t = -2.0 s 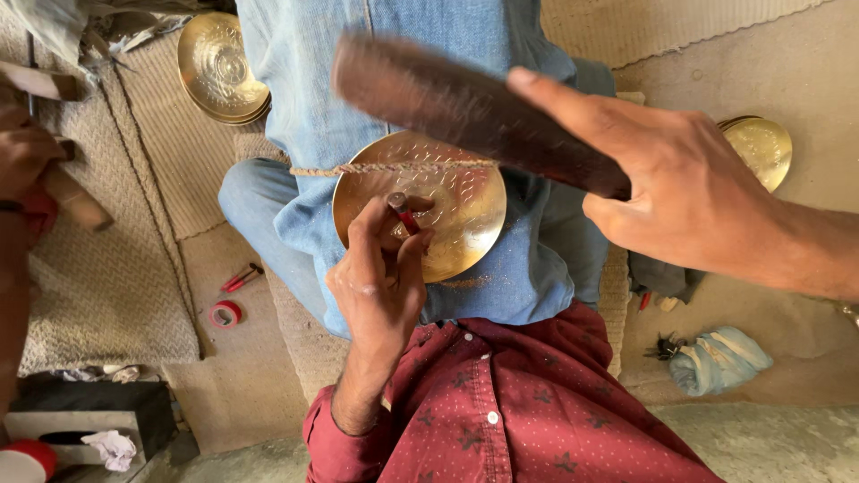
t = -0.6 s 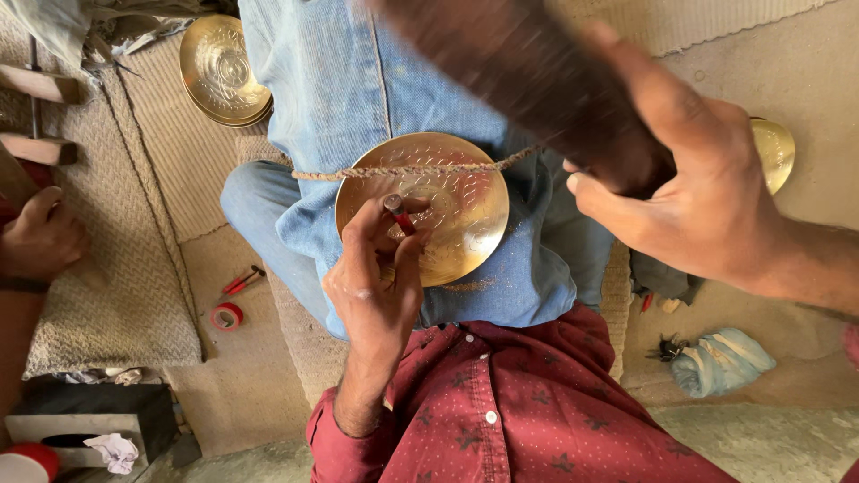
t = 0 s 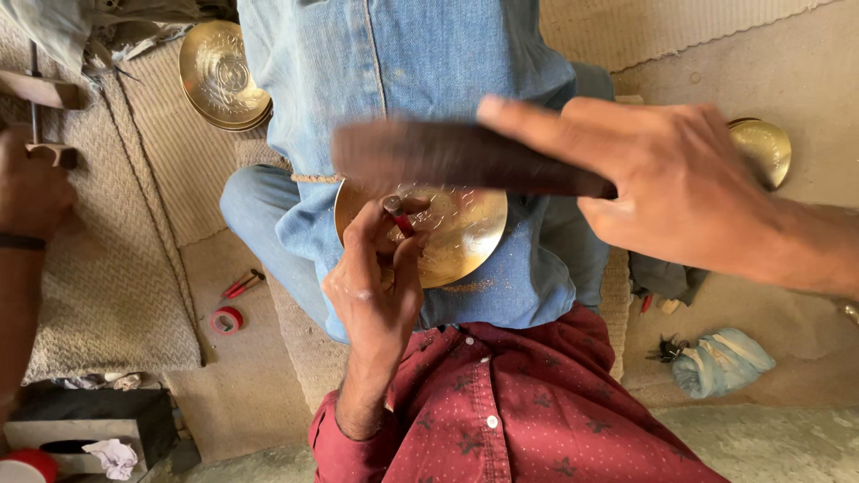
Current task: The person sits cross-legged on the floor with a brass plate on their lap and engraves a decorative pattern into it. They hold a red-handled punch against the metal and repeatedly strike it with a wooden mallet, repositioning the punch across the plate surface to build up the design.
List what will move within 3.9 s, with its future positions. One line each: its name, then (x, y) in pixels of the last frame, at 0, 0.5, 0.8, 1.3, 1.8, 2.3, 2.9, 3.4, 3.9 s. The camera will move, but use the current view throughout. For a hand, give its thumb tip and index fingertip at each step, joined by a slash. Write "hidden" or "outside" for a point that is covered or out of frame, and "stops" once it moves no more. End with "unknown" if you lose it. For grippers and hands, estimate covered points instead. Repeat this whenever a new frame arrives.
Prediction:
dark wooden mallet: (483, 158) (481, 163) (479, 145) (515, 79) (536, 160) (466, 138) (477, 150) (517, 171) (476, 122)
right hand: (582, 181)/(477, 118) (605, 171)/(486, 143) (593, 182)/(495, 100) (587, 181)/(491, 103) (594, 158)/(510, 105) (579, 181)/(470, 123) (610, 170)/(489, 144) (588, 179)/(477, 130) (575, 177)/(511, 84)

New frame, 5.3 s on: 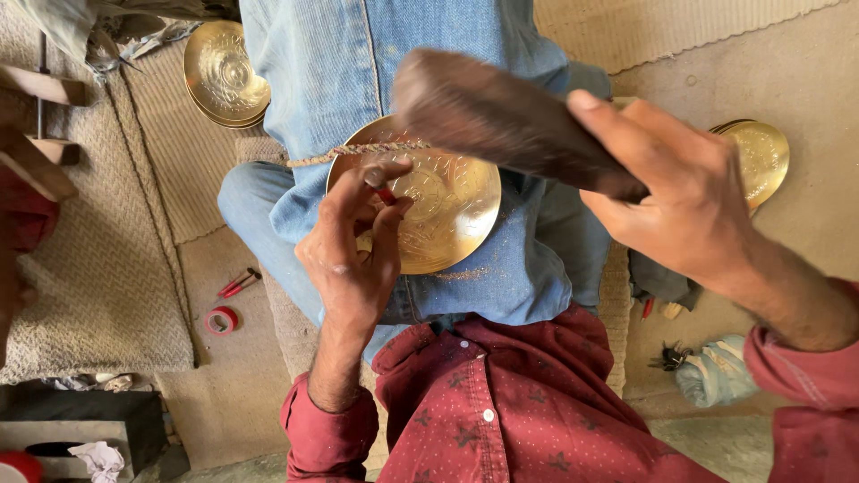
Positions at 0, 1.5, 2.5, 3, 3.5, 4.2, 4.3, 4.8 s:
dark wooden mallet: (523, 130) (484, 122) (538, 140) (438, 87) (446, 120) (530, 139) (436, 115) (529, 135)
red-handled metal punch: (384, 190) (389, 191) (391, 206) (395, 207) stops
left hand: (397, 197)/(366, 169) (398, 201)/(367, 169) (416, 211)/(368, 195) (415, 210)/(370, 193) (415, 209)/(373, 199) (412, 210)/(376, 195) stops
right hand: (575, 172)/(581, 94) (598, 152)/(514, 70) (618, 141)/(502, 102) (602, 120)/(475, 82) (612, 127)/(459, 101) (604, 146)/(461, 92) (605, 142)/(454, 94) (603, 143)/(456, 88)

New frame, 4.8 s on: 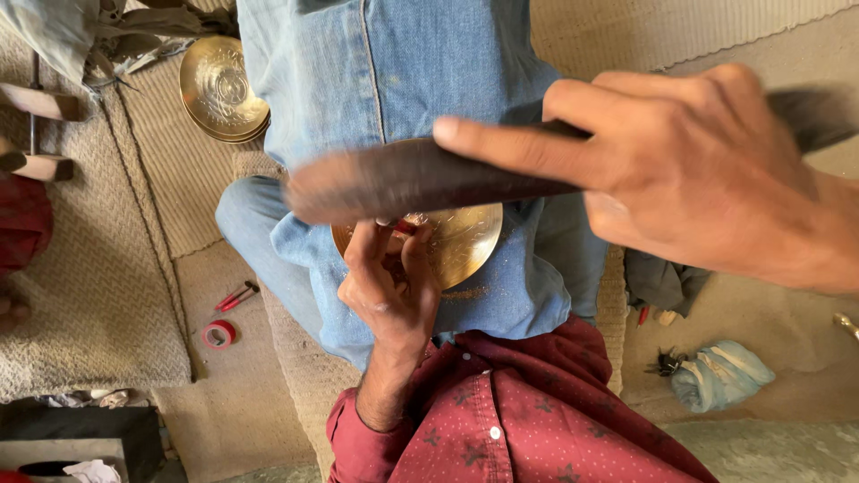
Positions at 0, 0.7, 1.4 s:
dark wooden mallet: (530, 161) (542, 162) (489, 130)
red-handled metal punch: (401, 225) (414, 218) (419, 212)
left hand: (412, 227)/(377, 211) (421, 227)/(396, 207) (428, 226)/(405, 193)
right hand: (601, 167)/(460, 117) (616, 142)/(483, 129) (579, 182)/(511, 99)

